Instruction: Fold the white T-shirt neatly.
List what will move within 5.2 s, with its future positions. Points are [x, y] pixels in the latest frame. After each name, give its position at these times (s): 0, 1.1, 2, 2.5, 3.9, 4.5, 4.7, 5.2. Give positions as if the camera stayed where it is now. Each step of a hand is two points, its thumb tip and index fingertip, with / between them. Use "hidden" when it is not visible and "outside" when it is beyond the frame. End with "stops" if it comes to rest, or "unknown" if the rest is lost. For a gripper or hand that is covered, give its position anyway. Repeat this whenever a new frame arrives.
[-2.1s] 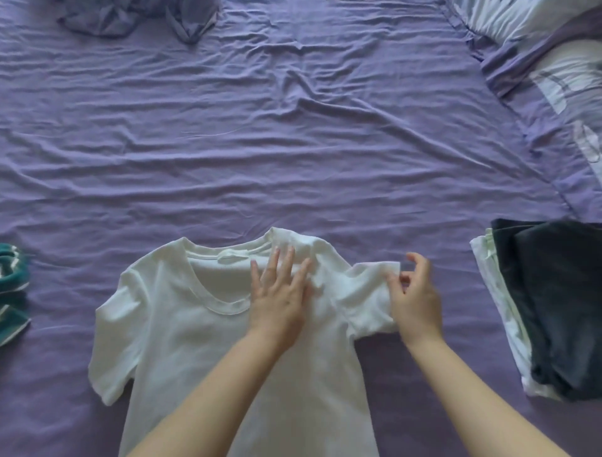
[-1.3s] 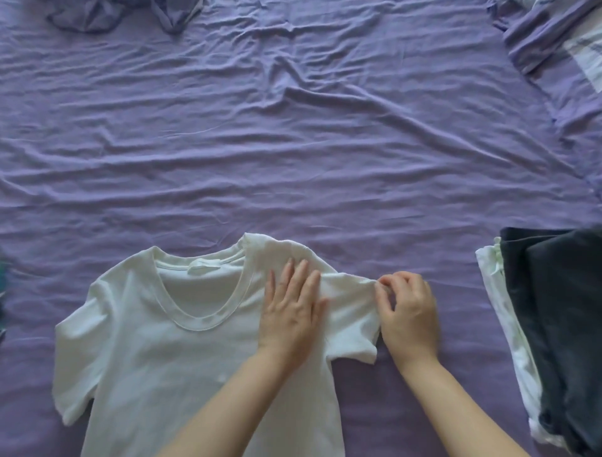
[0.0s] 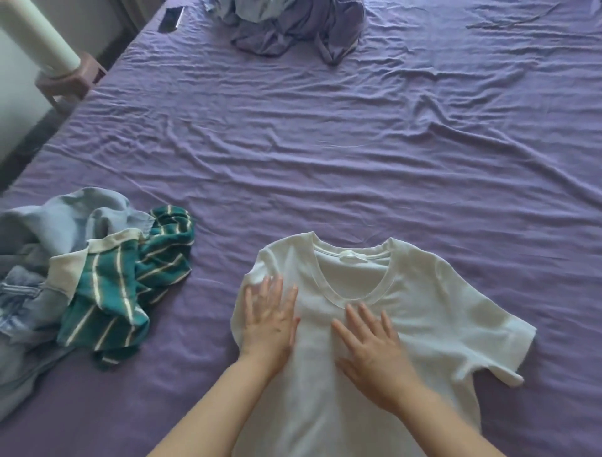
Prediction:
white T-shirt: [356, 372] [340, 359] [357, 415] outside [342, 443] [349, 452] [352, 448] outside
left hand: [298, 319]/[291, 287] [222, 276]/[218, 277] [269, 455]/[266, 411] outside outside outside outside outside
right hand: [342, 384]/[341, 338] [258, 309]/[269, 271] outside/[296, 444] outside outside outside outside outside

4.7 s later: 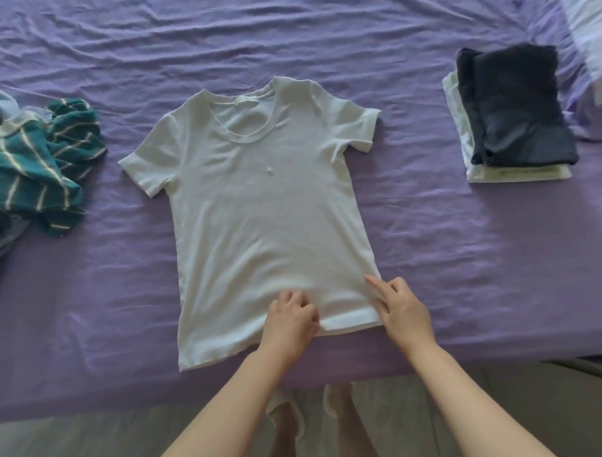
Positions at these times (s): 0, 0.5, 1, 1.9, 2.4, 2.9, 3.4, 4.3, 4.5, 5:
white T-shirt: [268, 215] [268, 217] [268, 213] [255, 174] [258, 168] [255, 163] [262, 189] [257, 185] [254, 182] [243, 177]
left hand: [317, 318]/[316, 312] [323, 301]/[323, 300] [293, 221]/[285, 189] [309, 132]/[301, 105] [348, 130]/[333, 104] [297, 138]/[286, 117] [278, 163]/[272, 141] [153, 160]/[127, 135] [144, 156]/[138, 158] [175, 127]/[173, 116]
right hand: [374, 300]/[367, 275] [368, 283]/[356, 258] [310, 215]/[305, 186] [339, 113]/[339, 92] [360, 110]/[367, 100] [313, 95]/[312, 90] [307, 138]/[308, 138] [185, 173]/[181, 147] [178, 177]/[176, 150] [222, 164]/[226, 142]

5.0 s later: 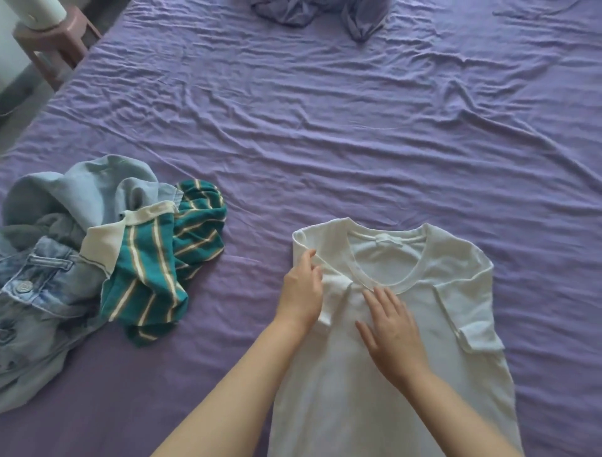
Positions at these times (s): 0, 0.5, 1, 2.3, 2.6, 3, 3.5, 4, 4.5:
white T-shirt: [390, 363] [395, 381] [401, 410] [398, 361] [396, 349] [394, 330] [406, 322] [395, 312] [398, 303]
left hand: [319, 266]/[315, 246] [356, 322]/[346, 281] outside [385, 449]/[378, 404] [368, 386]/[354, 376] [389, 369]/[382, 314] [341, 274]/[345, 262] [320, 245]/[311, 244] [348, 261]/[346, 230]
right hand: [356, 319]/[362, 289] [387, 379]/[389, 339] outside [422, 431]/[427, 382] [454, 387]/[446, 351] [429, 313]/[434, 294] [439, 279]/[437, 283] [429, 281]/[441, 244] [426, 264]/[461, 229]

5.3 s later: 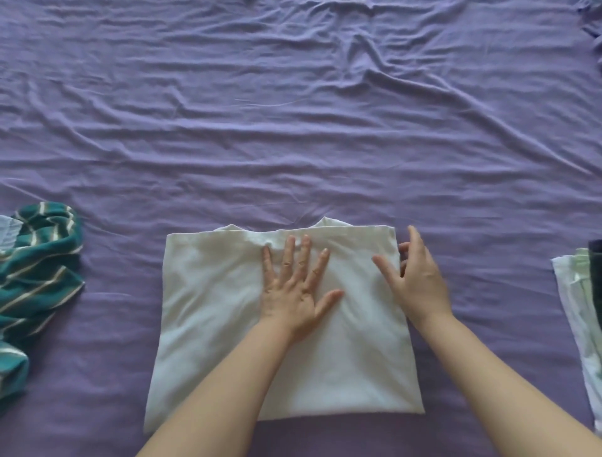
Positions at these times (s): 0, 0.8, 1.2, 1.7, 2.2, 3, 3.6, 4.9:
white T-shirt: [287, 325] [276, 340] [254, 339] [230, 344] [200, 342] [220, 352] outside outside
left hand: [336, 287]/[323, 245] [376, 345]/[348, 315] [325, 347]/[278, 310] [263, 358]/[236, 314] [156, 370]/[131, 332] [194, 307]/[202, 309] [589, 331]/[595, 319] outside
right hand: [378, 255]/[408, 227] [349, 297]/[358, 242] [330, 272]/[289, 263] [278, 249]/[268, 244] [176, 276]/[151, 243] [259, 308]/[254, 296] outside outside

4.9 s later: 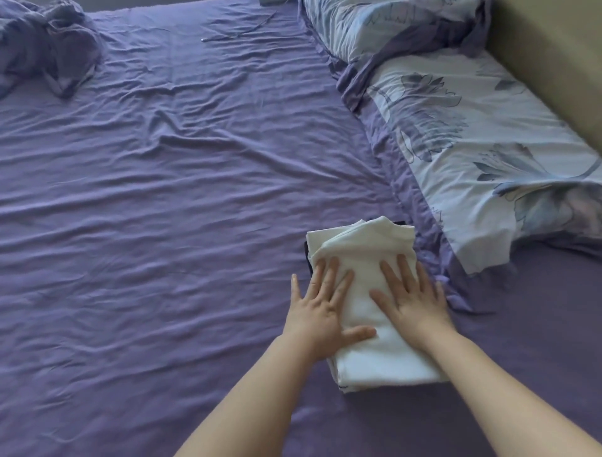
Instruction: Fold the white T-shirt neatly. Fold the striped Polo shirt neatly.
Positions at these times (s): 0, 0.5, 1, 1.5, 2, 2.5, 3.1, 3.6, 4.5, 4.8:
white T-shirt: [374, 303] [363, 280] stops
left hand: [374, 329]/[349, 266] [232, 419]/[215, 365] unknown
right hand: [374, 293]/[385, 259] [276, 389]/[290, 340] outside unknown

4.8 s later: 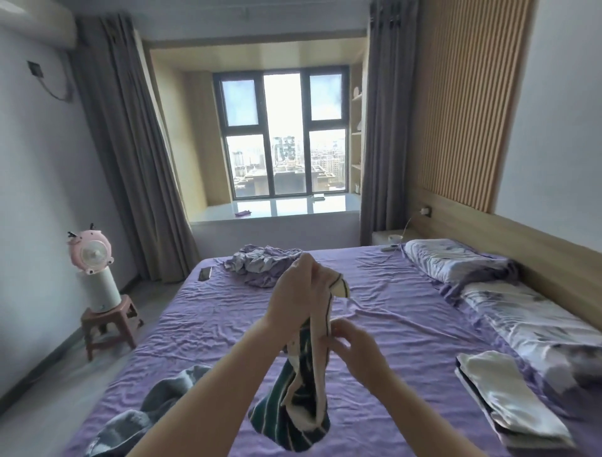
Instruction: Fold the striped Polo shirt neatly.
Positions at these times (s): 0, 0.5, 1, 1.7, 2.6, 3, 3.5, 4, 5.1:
green striped polo shirt: [299, 382] [302, 412] [306, 398] [348, 348] [373, 369] [386, 375] [398, 384] [381, 401] [381, 439]
left hand: [326, 270]/[312, 277] [269, 324]/[270, 311] [311, 324]/[300, 306] [319, 257]/[312, 263] [334, 319]/[340, 310] [345, 334]/[344, 333] [361, 322]/[347, 329] [341, 349]/[338, 349] [347, 376]/[341, 385]
right hand: [324, 340]/[322, 335] [310, 304]/[310, 307] [323, 294]/[322, 297] [390, 297]/[382, 300] [429, 292]/[424, 290] [434, 311]/[425, 305] [443, 309]/[450, 314] [427, 328]/[425, 326] [417, 380]/[412, 377]

